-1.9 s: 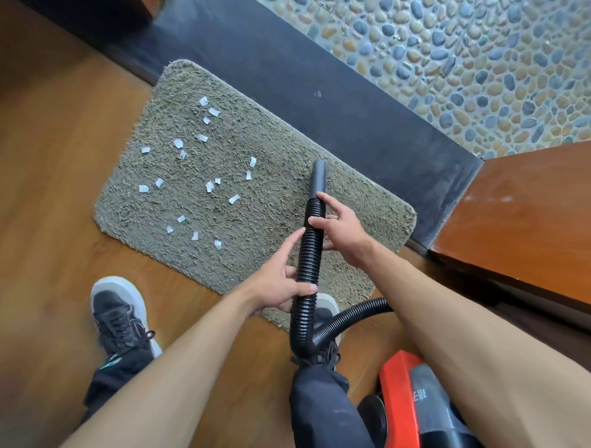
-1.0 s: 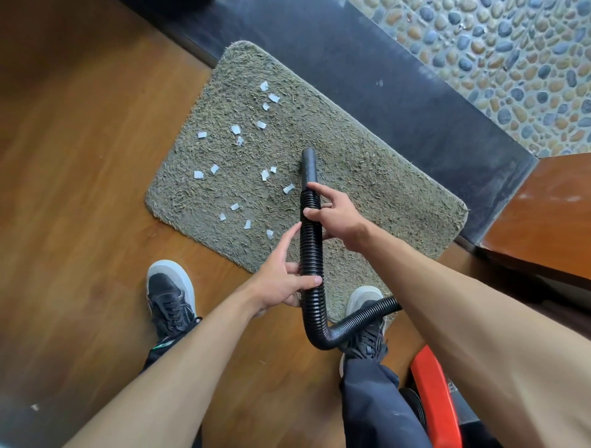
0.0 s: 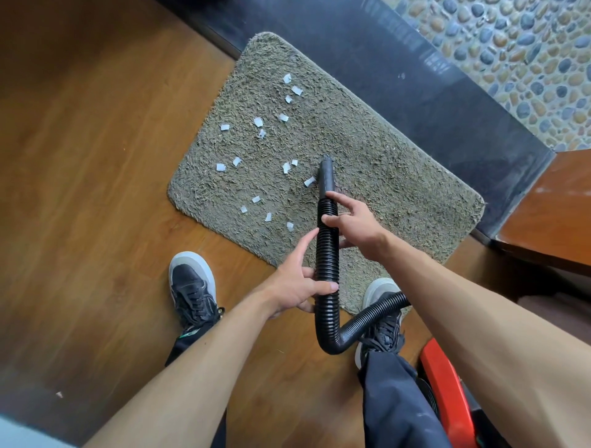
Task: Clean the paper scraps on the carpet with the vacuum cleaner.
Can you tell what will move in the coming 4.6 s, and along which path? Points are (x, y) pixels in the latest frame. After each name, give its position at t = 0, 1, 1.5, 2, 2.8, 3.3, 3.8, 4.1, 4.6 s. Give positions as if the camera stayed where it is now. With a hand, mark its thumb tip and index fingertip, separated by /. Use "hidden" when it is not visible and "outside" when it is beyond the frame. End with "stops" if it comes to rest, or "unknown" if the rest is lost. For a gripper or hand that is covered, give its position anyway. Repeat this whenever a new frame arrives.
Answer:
black ribbed vacuum hose with nozzle: (327, 272) (277, 279) (288, 268) (285, 282) (284, 273) (281, 283) (277, 274) (279, 281) (283, 295)
left hand: (335, 290)/(320, 228) (283, 295)/(267, 235) (294, 283)/(281, 221) (289, 298)/(280, 234) (288, 289)/(279, 226) (286, 299)/(277, 236) (281, 290)/(272, 228) (284, 296)/(275, 234) (287, 314)/(282, 248)
right hand: (323, 219)/(324, 193) (273, 226)/(275, 198) (286, 214)/(291, 187) (286, 229)/(291, 200) (283, 218)/(289, 189) (282, 228)/(288, 200) (276, 221)/(280, 192) (280, 227)/(284, 198) (287, 243)/(293, 215)

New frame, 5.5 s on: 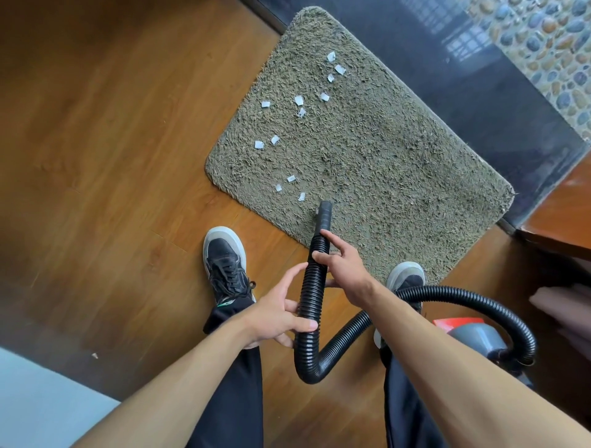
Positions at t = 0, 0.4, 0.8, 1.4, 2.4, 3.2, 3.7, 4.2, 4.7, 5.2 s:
black ribbed vacuum hose with nozzle: (310, 308) (312, 317) (295, 308) (291, 298) (287, 293) (281, 284) (268, 261) (255, 248) (265, 244) (264, 221)
left hand: (317, 327)/(311, 262) (319, 335)/(314, 270) (302, 324)/(296, 262) (298, 314)/(288, 252) (294, 308)/(283, 247) (289, 299)/(276, 239) (276, 273)/(262, 220) (261, 260)/(244, 210) (270, 254)/(260, 203) (268, 232)/(256, 181)
right hand: (315, 257)/(321, 229) (317, 265)/(323, 241) (298, 255)/(304, 229) (291, 243)/(294, 217) (286, 238)/(288, 212) (280, 231)/(282, 204) (264, 211)/(269, 182) (247, 202)/(245, 172) (258, 194)/(264, 167) (259, 170)/(262, 143)

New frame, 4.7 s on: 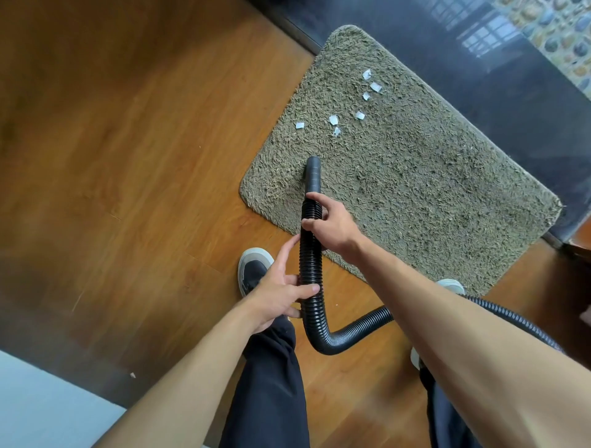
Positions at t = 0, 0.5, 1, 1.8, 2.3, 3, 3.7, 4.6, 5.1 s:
black ribbed vacuum hose with nozzle: (311, 274) (309, 250) (314, 240) (338, 246) (331, 235) (347, 237) (363, 208) (357, 208) (369, 199)
left hand: (319, 287)/(305, 233) (316, 264)/(300, 211) (322, 253)/(304, 201) (348, 259)/(334, 205) (340, 248)/(325, 194) (357, 250)/(346, 194) (373, 219)/(364, 165) (367, 221)/(357, 168) (380, 212)/(371, 158)
right hand: (302, 223)/(305, 193) (302, 198)/(302, 169) (307, 188)/(304, 158) (337, 196)/(339, 165) (326, 184)/(327, 153) (349, 185)/(352, 155) (365, 156)/(369, 126) (358, 157)/(358, 128) (374, 148)/(376, 118)

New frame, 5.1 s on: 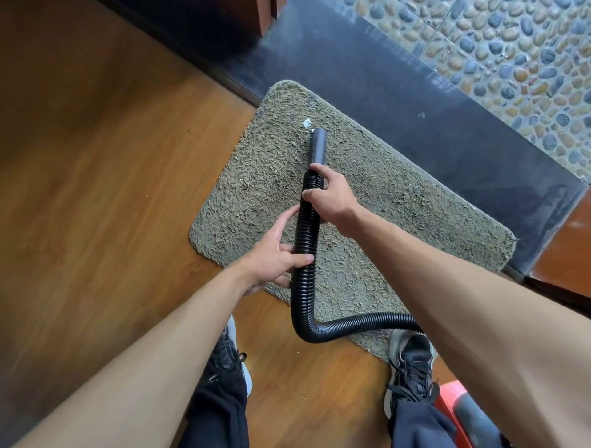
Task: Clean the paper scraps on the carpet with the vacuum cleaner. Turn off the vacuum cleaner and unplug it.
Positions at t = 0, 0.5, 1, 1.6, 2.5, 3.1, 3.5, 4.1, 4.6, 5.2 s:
black ribbed vacuum hose with nozzle: (305, 246) (296, 241) (310, 242) (262, 274) (240, 332) (320, 346) (350, 374) (442, 393) outside outside
left hand: (311, 261)/(302, 206) (301, 255)/(293, 202) (314, 258)/(309, 201) (266, 294)/(252, 239) (243, 352)/(226, 300) (332, 368)/(320, 300) (366, 398)/(364, 319) (450, 418)/(524, 328) outside outside
right hand: (307, 195)/(311, 165) (294, 190)/(297, 160) (315, 193)/(321, 163) (254, 228)/(254, 196) (227, 282)/(223, 249) (327, 292)/(328, 263) (365, 315)/(371, 284) (497, 306)/(537, 266) outside outside

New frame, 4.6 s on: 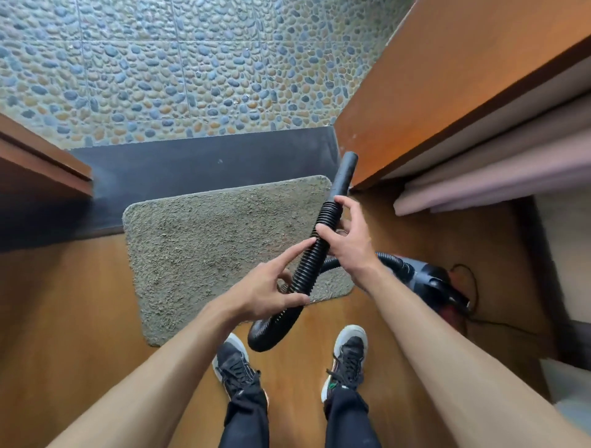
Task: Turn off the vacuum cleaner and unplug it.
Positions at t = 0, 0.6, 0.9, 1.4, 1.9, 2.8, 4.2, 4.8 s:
black ribbed vacuum hose with nozzle: (301, 285) (521, 414) outside outside outside (483, 387) (470, 375) (464, 390)
left hand: (309, 294)/(316, 233) (414, 376)/(448, 324) (478, 414)/(520, 367) (499, 435)/(538, 404) (471, 411)/(503, 395) (424, 386)/(439, 368) (422, 382)/(430, 360) (411, 392)/(422, 366)
right hand: (316, 227)/(331, 199) (434, 307)/(458, 285) (498, 344)/(525, 323) (546, 399)/(586, 389) (507, 400)/(527, 394) (439, 369)/(448, 360) (449, 329)/(462, 315) (422, 367)/(434, 357)

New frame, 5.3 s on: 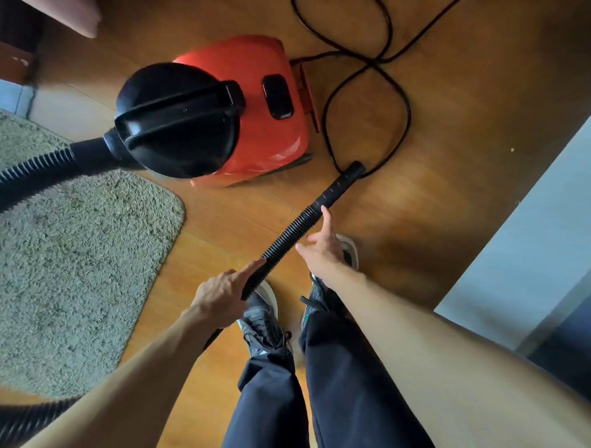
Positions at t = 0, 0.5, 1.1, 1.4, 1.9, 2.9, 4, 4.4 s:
black ribbed vacuum hose with nozzle: (259, 272) (262, 379) stops
left hand: (241, 298)/(263, 253) (282, 300)/(270, 241) unknown
right hand: (299, 246)/(324, 205) (310, 259)/(332, 210) unknown

